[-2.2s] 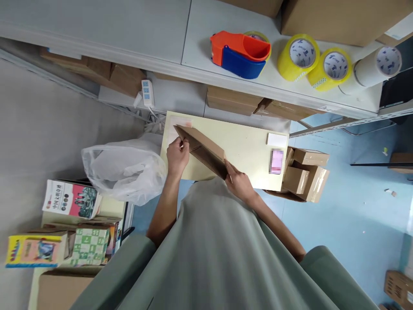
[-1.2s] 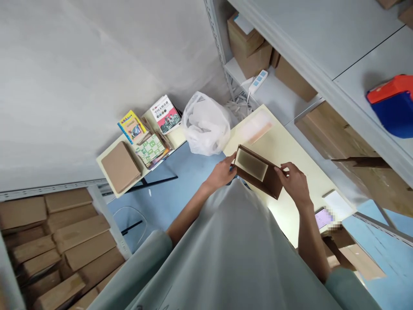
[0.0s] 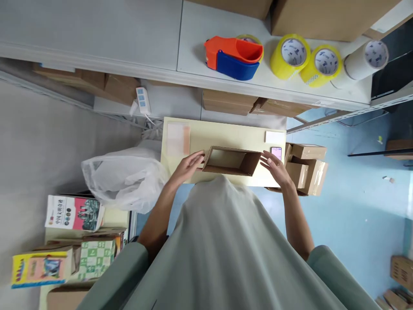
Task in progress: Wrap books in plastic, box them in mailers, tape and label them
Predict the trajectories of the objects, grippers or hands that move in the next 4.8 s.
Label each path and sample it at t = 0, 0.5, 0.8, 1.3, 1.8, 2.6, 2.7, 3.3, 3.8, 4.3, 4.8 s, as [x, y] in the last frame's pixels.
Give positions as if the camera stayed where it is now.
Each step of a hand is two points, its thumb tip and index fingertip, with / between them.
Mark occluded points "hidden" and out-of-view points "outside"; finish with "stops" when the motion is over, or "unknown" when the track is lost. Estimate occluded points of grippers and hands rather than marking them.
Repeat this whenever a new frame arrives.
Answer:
left hand: [206, 157]/[206, 151] [213, 158]/[213, 149] [212, 156]/[207, 146] [211, 162]/[213, 144] [211, 171]/[212, 150] [210, 172]/[213, 148] [212, 173]/[216, 149] [224, 173]/[223, 144] [224, 165]/[226, 153] [217, 159]/[211, 156] [214, 156]/[208, 149]
right hand: [265, 158]/[261, 150] [252, 161]/[250, 146] [252, 160]/[252, 147] [247, 167]/[251, 149] [248, 167]/[252, 145] [243, 170]/[248, 148] [243, 169]/[247, 146] [241, 170]/[242, 149] [240, 166]/[236, 160] [241, 159]/[253, 163] [242, 155]/[252, 159]

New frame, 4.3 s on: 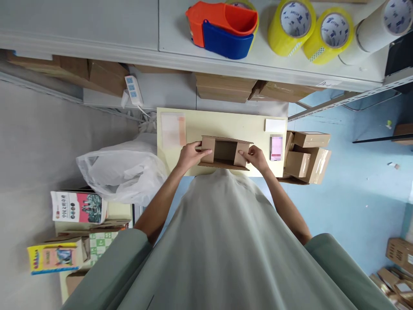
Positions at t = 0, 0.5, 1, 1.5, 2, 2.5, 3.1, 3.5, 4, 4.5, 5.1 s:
small brown cardboard box: [225, 153] [225, 149] [224, 147] [224, 150] [224, 149] [225, 148] [223, 147] [224, 147] [222, 148] [217, 148] [217, 148]
orange and blue tape dispenser: [223, 29] [223, 29] [223, 29] [223, 29] [223, 29] [223, 29] [223, 29] [223, 29] [223, 29] [225, 27] [212, 105]
left hand: [213, 151]/[207, 148] [210, 148]/[204, 140] [211, 164]/[209, 129] [210, 152]/[209, 140] [212, 150]/[209, 147] [216, 146]/[210, 142] [218, 142]/[213, 133] [215, 140]/[213, 134] [212, 137]/[214, 130] [159, 71]/[168, 50] [140, 118]/[139, 95]
right hand: [238, 150]/[251, 154] [239, 146]/[250, 150] [240, 161]/[249, 129] [241, 152]/[242, 144] [243, 152]/[240, 149] [237, 143]/[239, 139] [231, 143]/[237, 131] [233, 142]/[236, 132] [233, 140]/[239, 123] [211, 40]/[234, 15] [204, 123]/[218, 103]

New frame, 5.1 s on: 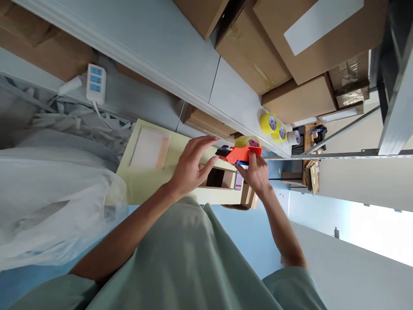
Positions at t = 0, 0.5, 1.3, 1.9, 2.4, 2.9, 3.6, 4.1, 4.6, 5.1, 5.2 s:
small brown cardboard box: [218, 178] [218, 178] [203, 176] [206, 174] [207, 174] [209, 175] [213, 179] [214, 180] [217, 181] stops
orange and blue tape dispenser: [241, 153] [232, 175] [221, 187] [225, 181] [224, 181] [227, 182] [228, 186] [225, 186] [227, 188] [239, 185] [237, 183]
left hand: [217, 156]/[220, 141] [210, 172]/[209, 173] [205, 181]/[202, 184] [195, 171]/[193, 177] [198, 173]/[194, 175] [214, 190]/[205, 172] [218, 195]/[210, 167] [212, 186]/[217, 175] [211, 183]/[214, 179] [212, 186]/[214, 179] [212, 186]/[213, 179]
right hand: [233, 163]/[241, 151] [225, 186]/[234, 173] [217, 192]/[231, 189] [223, 182]/[241, 185] [222, 181]/[239, 185] [225, 184]/[241, 187] [224, 187]/[240, 190] [221, 189]/[236, 187] [224, 189]/[240, 189] [234, 185]/[247, 187] [232, 184]/[244, 186]

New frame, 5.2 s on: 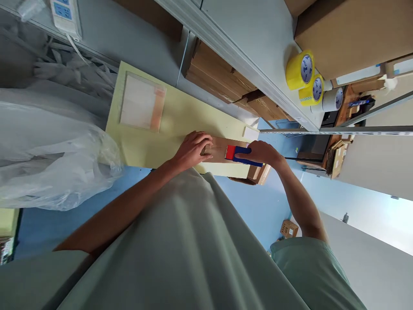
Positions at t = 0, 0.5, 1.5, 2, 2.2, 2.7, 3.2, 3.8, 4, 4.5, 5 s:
small brown cardboard box: [220, 150] [216, 149] [222, 149] [222, 149] [222, 149] [229, 151] [226, 151] [226, 151] [226, 151] [225, 149] [221, 148]
orange and blue tape dispenser: [241, 155] [235, 152] [246, 154] [251, 155] [250, 155] [256, 159] [297, 57] [265, 43] stops
left hand: [211, 155]/[213, 147] [212, 155]/[212, 142] [220, 144]/[208, 128] [220, 144]/[207, 128] [220, 144]/[207, 128] [227, 144]/[222, 127] [307, 97]/[310, 73] [221, 121]/[218, 104] [199, 144]/[193, 137] [210, 149]/[202, 152] [208, 144]/[201, 155]
right hand: [235, 155]/[250, 159] [232, 153]/[239, 152] unknown

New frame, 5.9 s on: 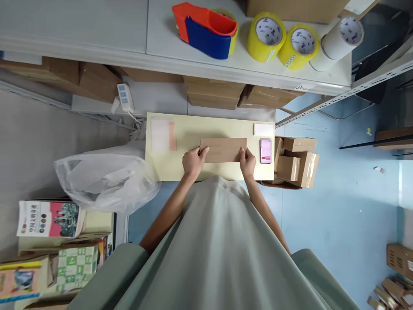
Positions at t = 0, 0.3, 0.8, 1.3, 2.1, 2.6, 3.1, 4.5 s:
small brown cardboard box: [223, 150] [217, 144] [210, 145] [211, 141] [216, 147] [220, 144] [217, 142] [208, 140]
left hand: [208, 148]/[205, 156] [190, 147]/[196, 147] [187, 162]/[191, 158] unknown
right hand: [244, 147]/[238, 150] [240, 149]/[236, 151] [232, 160]/[229, 156] [235, 138]/[233, 139] [235, 143]/[236, 148] [242, 140]/[248, 151] [244, 138]/[243, 147] [235, 145]/[237, 140]

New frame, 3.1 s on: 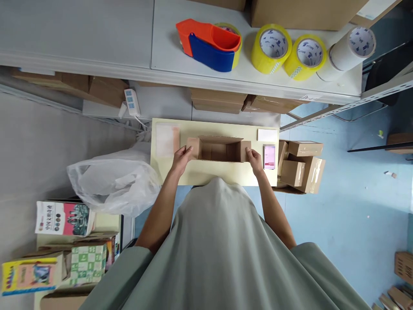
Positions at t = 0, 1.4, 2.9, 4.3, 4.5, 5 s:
small brown cardboard box: [219, 150] [207, 150] [221, 152] [224, 150] [224, 152] [223, 155]
plastic-wrapped white and peach book: [167, 139] [167, 139] [219, 135] [223, 154] stops
left hand: [195, 145]/[194, 149] [167, 144]/[154, 139] [206, 138]/[207, 137] [197, 155]/[191, 148] [198, 154]/[192, 149] [204, 163]/[206, 155]
right hand: [247, 146]/[245, 154] [237, 155]/[240, 149] [238, 159]/[241, 150] [250, 158]/[252, 153] [250, 156]/[250, 158] [237, 158]/[239, 160]

